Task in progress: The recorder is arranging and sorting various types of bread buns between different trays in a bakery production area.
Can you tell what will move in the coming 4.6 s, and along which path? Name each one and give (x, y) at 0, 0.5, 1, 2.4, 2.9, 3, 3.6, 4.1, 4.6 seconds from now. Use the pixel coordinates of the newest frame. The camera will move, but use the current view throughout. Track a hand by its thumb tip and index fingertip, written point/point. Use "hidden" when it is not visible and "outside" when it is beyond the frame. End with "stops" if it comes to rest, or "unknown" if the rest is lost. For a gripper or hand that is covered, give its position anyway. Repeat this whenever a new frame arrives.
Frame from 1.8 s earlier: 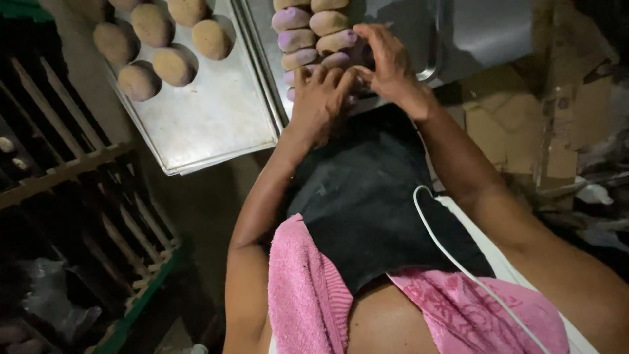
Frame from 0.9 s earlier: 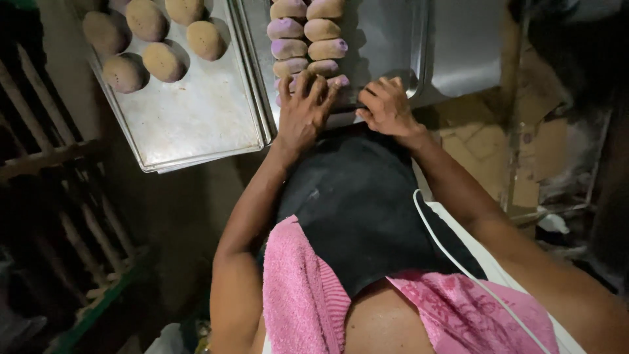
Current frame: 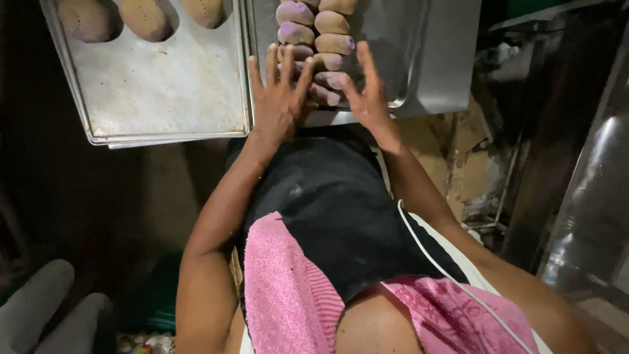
tan and purple bun: (204, 8) (204, 8) (204, 8) (190, 56) (152, 41) (136, 16) (152, 14) (166, 51) (180, 66)
tan and purple bun: (145, 18) (145, 18) (145, 18) (145, 18) (145, 18) (145, 16) (139, 7) (157, 45) (171, 53)
left hand: (312, 101)/(314, 59) (296, 111)/(276, 60) (295, 96)/(281, 60) (202, 71)/(163, 37) (160, 48)/(133, 34) (144, 23)/(116, 16) (161, 19)/(113, 9) (172, 61)/(132, 38) (191, 79)/(152, 43)
right hand: (344, 77)/(366, 45) (331, 106)/(348, 82) (334, 77)/(346, 44) outside outside outside outside outside (190, 6)/outside

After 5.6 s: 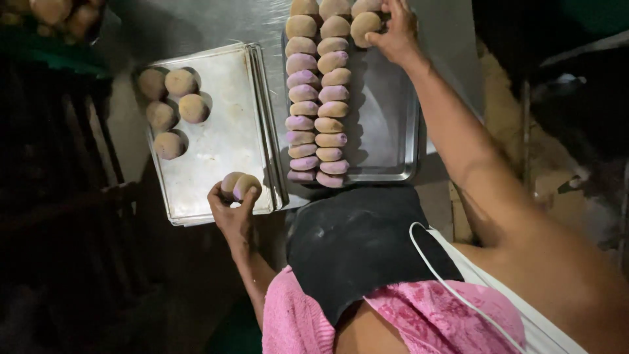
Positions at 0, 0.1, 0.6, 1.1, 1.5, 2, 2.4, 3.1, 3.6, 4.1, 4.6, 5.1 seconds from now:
tan and purple bun: (247, 188) (250, 182) (367, 117) (366, 85) (365, 88) (365, 88) (364, 84) (367, 64) stops
tan and purple bun: (232, 184) (235, 177) (363, 102) (372, 57) (365, 57) (364, 50) (368, 45) stops
tan and purple bun: (169, 146) (169, 146) (169, 146) (169, 146) (169, 146) (169, 146) (169, 146) (169, 146) (166, 143) (180, 147) (175, 111) (192, 157)
tan and purple bun: (161, 115) (161, 115) (161, 115) (161, 115) (161, 115) (161, 115) (161, 115) (161, 115) (161, 115) (161, 115) (159, 107) (177, 157)
left hand: (253, 186)/(224, 179) (258, 183)/(227, 173) (368, 129)/(353, 84) (334, 152)/(319, 114) (304, 169)/(286, 146) (306, 167)/(291, 144) (301, 163)/(288, 145) (289, 173)/(275, 159) (179, 151)/(159, 147) (178, 152)/(161, 156) (161, 112)/(141, 106) (183, 164)/(163, 154)
right hand: (367, 32)/outside (368, 35)/(381, 6) (382, 125)/(373, 92) (378, 82)/(387, 59) (375, 65)/(386, 46) (374, 61)/(390, 36) (363, 88)/(377, 75) (373, 81)/(388, 61) (332, 86)/(338, 73) (188, 84)/(192, 70) (185, 87)/(181, 61) (191, 95)/(179, 80)

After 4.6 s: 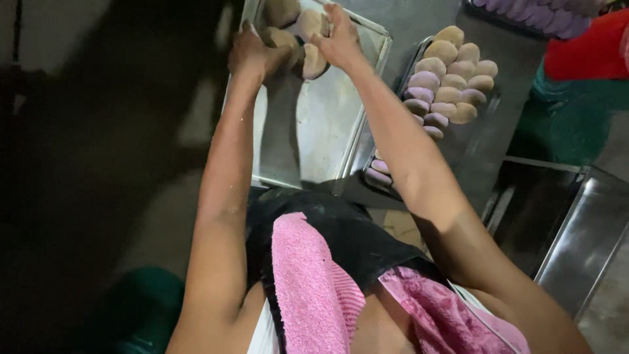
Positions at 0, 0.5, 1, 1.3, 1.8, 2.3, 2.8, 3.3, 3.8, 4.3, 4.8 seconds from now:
tan and purple bun: (282, 51) (288, 112) (285, 134) (296, 139) (383, 154) (467, 171) (470, 168) (476, 169) (448, 159) (449, 159) (451, 164)
tan and purple bun: (276, 38) (276, 104) (272, 124) (283, 125) (364, 138) (449, 153) (461, 153) stops
tan and purple bun: (313, 25) (336, 48) (318, 100) (343, 128) (471, 146) (469, 137) stops
tan and purple bun: (313, 61) (313, 61) (313, 85) (341, 110) (481, 135) (474, 125) stops
tan round bun: (281, 9) (281, 9) (281, 9) (281, 9) (281, 9) (281, 9) (281, 9) (281, 9) (289, 4) (295, 17) (463, 157)
left hand: (292, 49)/(255, 25) (294, 118)/(270, 95) (291, 141)/(267, 114) (297, 149)/(286, 120) (378, 159)/(374, 127) (455, 178)/(473, 145) (467, 174)/(481, 156) (469, 170)/(484, 153) (302, 29)/outside (308, 37)/outside (456, 168)/(470, 150)
right hand: (313, 36)/(329, 9) (333, 52)/(342, 34) (316, 107)/(322, 71) (343, 133)/(356, 100) (465, 147)/(495, 137) (460, 138)/(490, 126) (470, 152)/(490, 139) (452, 169)/(473, 160) (447, 165)/(466, 161) (450, 167)/(464, 163) (454, 171)/(467, 167)

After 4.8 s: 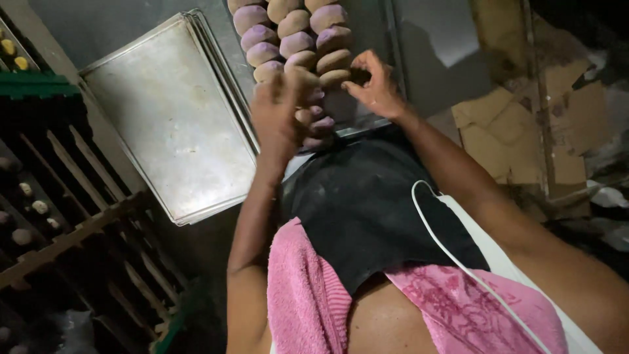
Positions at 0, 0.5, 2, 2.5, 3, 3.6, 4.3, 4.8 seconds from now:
tan round bun: (300, 83) (338, 95) hidden (338, 96) stops
left hand: (303, 99)/(292, 74) (340, 113)/(352, 88) (276, 49)/(244, 25) (284, 132)/(268, 114) (251, 192)/(233, 186) (198, 284)/(184, 282) (184, 337)/(175, 340) (157, 349)/(153, 353)
right hand: (343, 83)/(356, 66) (354, 77)/(356, 65) (294, 65)/(277, 55) (338, 24)/(325, 19) (280, 121)/(275, 117) (195, 248)/(192, 242) (138, 305)/(138, 302) (118, 308)/(121, 300)

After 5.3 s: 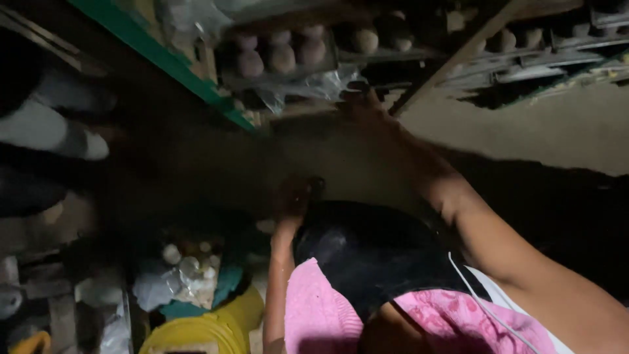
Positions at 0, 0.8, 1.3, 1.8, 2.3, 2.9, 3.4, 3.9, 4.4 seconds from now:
metal baking tray of buns: (278, 54) (294, 69) (342, 109) (409, 208) (544, 336) outside outside outside outside
purple tinted bun: hidden (316, 60) (370, 137) (423, 295) outside outside outside outside outside
purple tinted bun: hidden hidden (377, 112) (436, 263) outside outside outside outside outside
purple tinted bun: hidden (289, 66) (339, 139) (392, 279) outside outside outside outside outside
purple tinted bun: hidden hidden (380, 88) (446, 234) outside outside outside outside outside
purple tinted bun: hidden hidden (346, 113) (400, 243) outside outside outside stops
purple tinted bun: hidden (269, 76) (311, 140) (355, 252) (446, 339) outside outside outside outside
purple tinted bun: hidden hidden (312, 109) (370, 225) (478, 323) outside outside stops
left hand: (308, 191)/(308, 181) (251, 99)/(251, 84) (283, 153)/(284, 138) (334, 259)/(340, 244) (428, 333)/(438, 316) outside outside outside outside
right hand: (346, 112)/(345, 97) (318, 97)/(317, 78) (368, 181)/(372, 164) (438, 314)/(438, 303) outside outside outside outside outside

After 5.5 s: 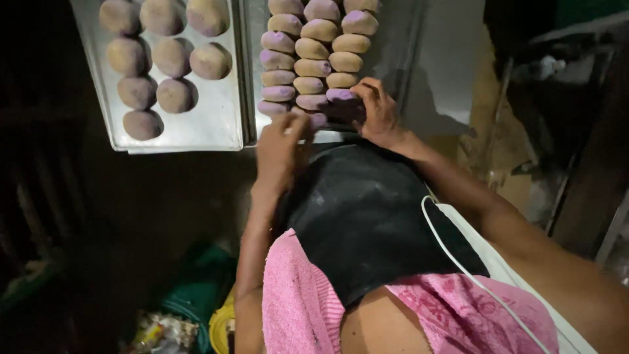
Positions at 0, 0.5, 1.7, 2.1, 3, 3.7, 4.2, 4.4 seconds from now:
purple tinted bun: (303, 125) (356, 130) (341, 123) stops
purple tinted bun: (210, 61) (210, 61) (210, 61) (210, 61) (201, 66) (169, 110) (173, 132) (193, 119)
purple tinted bun: (175, 95) (175, 95) (175, 95) (175, 95) (175, 95) (165, 96) (170, 117) (200, 102)
purple tinted bun: (143, 124) (143, 124) (143, 124) (143, 124) (143, 123) (127, 99) (152, 100) (155, 94)
purple tinted bun: (137, 91) (137, 91) (137, 91) (137, 91) (137, 91) (138, 88) (140, 86) (149, 85)
left hand: (308, 138)/(305, 118) (348, 145)/(355, 128) (285, 156)/(260, 125) (232, 181)/(199, 175) (141, 120)/(129, 119) (127, 101)/(115, 98) (148, 94)/(132, 90) (154, 91)/(141, 84)
right hand: (350, 117)/(355, 89) (364, 108)/(365, 101) (313, 105)/(313, 98) (224, 126)/(219, 117) (207, 76)/(207, 52) (167, 115)/(164, 81) (178, 139)/(162, 105) (206, 127)/(201, 88)

